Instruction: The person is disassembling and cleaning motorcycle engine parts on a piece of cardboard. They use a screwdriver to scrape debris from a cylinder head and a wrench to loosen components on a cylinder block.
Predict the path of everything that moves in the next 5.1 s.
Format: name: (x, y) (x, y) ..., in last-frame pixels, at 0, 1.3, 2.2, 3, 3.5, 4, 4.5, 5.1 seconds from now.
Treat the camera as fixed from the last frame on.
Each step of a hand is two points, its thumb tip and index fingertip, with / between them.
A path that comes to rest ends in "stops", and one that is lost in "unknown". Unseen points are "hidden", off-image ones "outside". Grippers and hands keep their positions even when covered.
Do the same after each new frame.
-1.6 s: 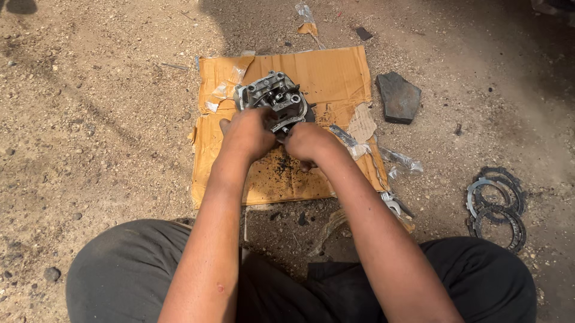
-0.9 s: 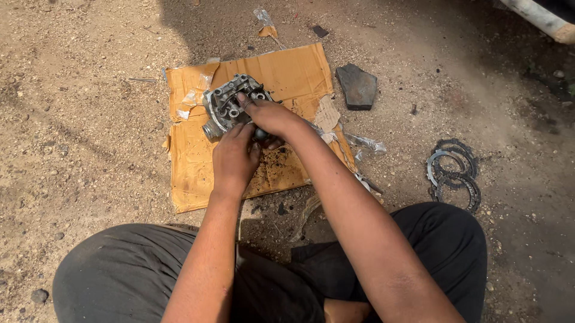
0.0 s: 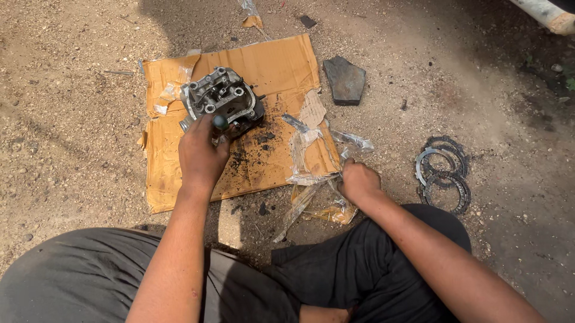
green-handled screwdriver: (219, 124) (219, 122) (204, 113) (214, 109) (217, 110) (216, 109) (231, 121) (208, 105)
large open-ended steel wrench: (350, 182) (224, 120) (309, 90) (298, 89) (292, 94) (290, 94) (225, 127) (307, 71)
left hand: (226, 137)/(217, 120) (224, 135)/(218, 120) (213, 120)/(204, 107) (216, 125)/(212, 105) (218, 125)/(213, 103) (216, 124)/(211, 103) (227, 129)/(228, 123) (216, 112)/(204, 100)
right hand: (341, 187)/(354, 167) (249, 152)/(258, 152) (305, 122)/(308, 134) (299, 125)/(306, 138) (295, 128)/(304, 139) (294, 128)/(303, 139) (253, 149)/(260, 149) (304, 111)/(307, 127)

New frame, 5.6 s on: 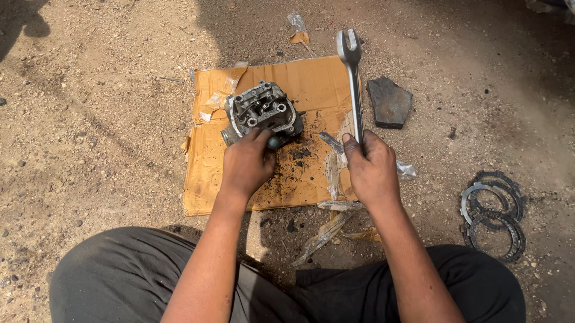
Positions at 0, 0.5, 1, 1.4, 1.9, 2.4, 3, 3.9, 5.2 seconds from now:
green-handled screwdriver: (273, 143) (268, 171) (259, 191) (263, 184) (262, 184) (263, 181) (264, 182) (265, 171) (310, 122)
large open-ended steel wrench: (355, 97) (372, 102) (390, 110) (394, 110) (391, 113) (372, 119) (358, 128) (367, 128) (324, 159)
left hand: (267, 155)/(269, 135) (278, 177)/(271, 184) (260, 194)/(236, 185) (266, 194)/(261, 182) (262, 196)/(260, 181) (263, 189)/(264, 176) (267, 204)/(274, 188) (261, 180)/(259, 168) (245, 101)/(244, 89)
right hand: (349, 140)/(349, 157) (359, 140)/(358, 158) (373, 141)/(371, 156) (377, 141)/(376, 155) (375, 142)/(374, 157) (359, 148)/(358, 162) (349, 157)/(351, 174) (358, 158)/(354, 170) (345, 104)/(317, 117)

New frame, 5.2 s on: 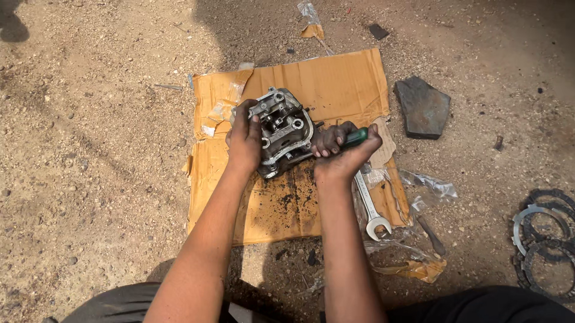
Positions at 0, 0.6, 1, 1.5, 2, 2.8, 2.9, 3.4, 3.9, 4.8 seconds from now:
green-handled screwdriver: (334, 146) (340, 155) (345, 153) (323, 158) (302, 162) (288, 204) (285, 202) (295, 191) (288, 207) (285, 208)
right hand: (377, 125)/(343, 141) (389, 149)/(347, 156) (396, 150)/(351, 158) (371, 151)/(330, 160) (346, 153)/(310, 161) (296, 222)/(288, 202) (294, 222)/(281, 201) (296, 214)/(293, 199) (286, 222)/(288, 216) (290, 217)/(293, 213)

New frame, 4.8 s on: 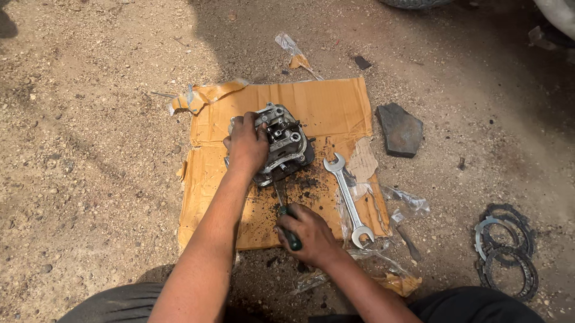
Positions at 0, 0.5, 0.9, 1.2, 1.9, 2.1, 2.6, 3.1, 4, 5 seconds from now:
metal cylinder head: (273, 144) (272, 143) (270, 144) (273, 144) (268, 139) (283, 143) (289, 163) (287, 146) (273, 151) (344, 143)
green-handled screwdriver: (284, 215) (305, 197) (319, 187) (342, 183) (360, 180) stops
left hand: (266, 126)/(258, 117) (262, 126)/(255, 117) (259, 126)/(253, 116) (247, 118)/(228, 113) (243, 140)/(234, 124) (254, 138)/(246, 114) (256, 120)/(258, 130) (260, 101)/(266, 108) (238, 112)/(242, 128) (323, 97)/(322, 103)
right hand: (287, 224)/(289, 221) (301, 204)/(300, 206) (313, 193)/(308, 196) (335, 206)/(338, 185) (326, 154)/(333, 134) (332, 153)/(338, 131) (312, 163)/(328, 134) (312, 150)/(329, 122) (293, 168)/(314, 132) (371, 156)/(400, 115)

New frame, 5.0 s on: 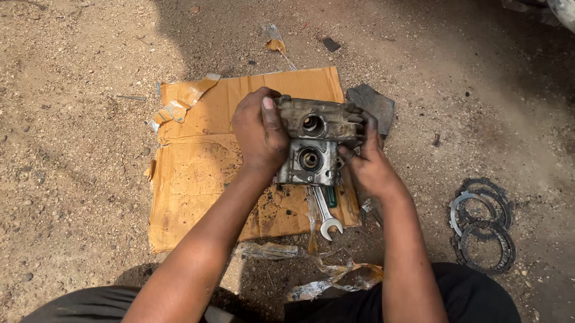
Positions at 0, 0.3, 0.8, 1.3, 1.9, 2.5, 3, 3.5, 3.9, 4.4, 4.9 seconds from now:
metal cylinder head: (314, 139) (410, 159) (413, 160) (399, 151) (387, 158) stops
green-handled screwdriver: (331, 194) (331, 194) (331, 194) (331, 194) (324, 177) (326, 204) (382, 230) (458, 264) stops
large open-ended steel wrench: (319, 195) (319, 195) (319, 195) (319, 195) (319, 195) (315, 220) (353, 265) outside stops
stained brown cardboard sheet: (253, 158) (253, 158) (253, 158) (253, 158) (253, 158) (253, 158) (261, 169) (257, 169) (248, 168) (193, 154) (187, 140)
small flat silvery strip: hidden hidden hidden hidden hidden hidden (321, 177) (319, 182) (327, 196) (359, 232) (397, 260)
left hand: (270, 98)/(277, 102) (385, 104)/(376, 125) (292, 161)/(283, 163) (248, 172)/(243, 174) (230, 169)/(221, 170) (210, 173)/(196, 174) (185, 190)/(146, 195) (184, 187)/(144, 195) (151, 170)/(139, 163) (53, 138)/(44, 133) outside
right hand: (345, 149)/(369, 105) (438, 147)/(462, 132) (440, 143)/(462, 115) (408, 120)/(411, 73) (331, 200)/(337, 176) (315, 218)/(336, 200) (357, 243)/(365, 227) (322, 197)/(329, 189) (333, 202)/(336, 195) (346, 218)/(351, 208) (379, 221)/(384, 207)

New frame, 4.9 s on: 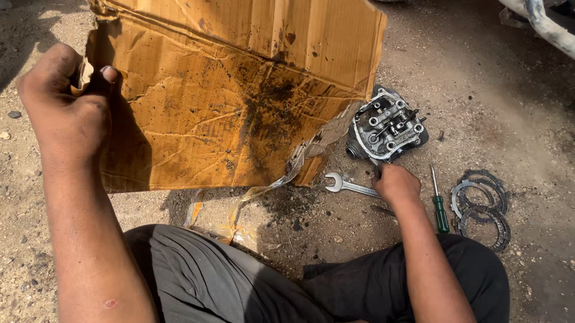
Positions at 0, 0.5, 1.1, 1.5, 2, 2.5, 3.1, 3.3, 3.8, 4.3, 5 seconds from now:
stained brown cardboard sheet: (234, 90) (248, 78) (203, 89) (217, 143) (252, 146) (239, 139) (248, 152) (248, 152) (251, 164) (284, 151) (282, 142)
long crumpled strip of packing tape: (235, 211) (235, 211) (235, 211) (235, 211) (235, 211) (291, 158) (520, 248) hidden hidden hidden hidden
small flat silvery strip: (377, 172) (346, 193) stops
left hand: (107, 66)/(86, 91) (93, 84)/(89, 90) (94, 90)/(90, 96) (125, 140)/(126, 139) (167, 141)/(146, 137) (314, 152)/(287, 124) (322, 161)/(294, 130) (302, 157)/(291, 134) (189, 187)/(169, 191) (210, 141)/(205, 136) (380, 119)/(352, 113)
right hand: (375, 183)/(380, 174) (353, 177)/(358, 169) (343, 172)/(348, 162) (341, 171)/(347, 160) (307, 198)/(294, 179) (309, 183)/(309, 187) (461, 248)/(474, 238) (483, 262)/(504, 241) (356, 169)/(379, 117) (391, 125)/(432, 100) (410, 124)/(409, 122)

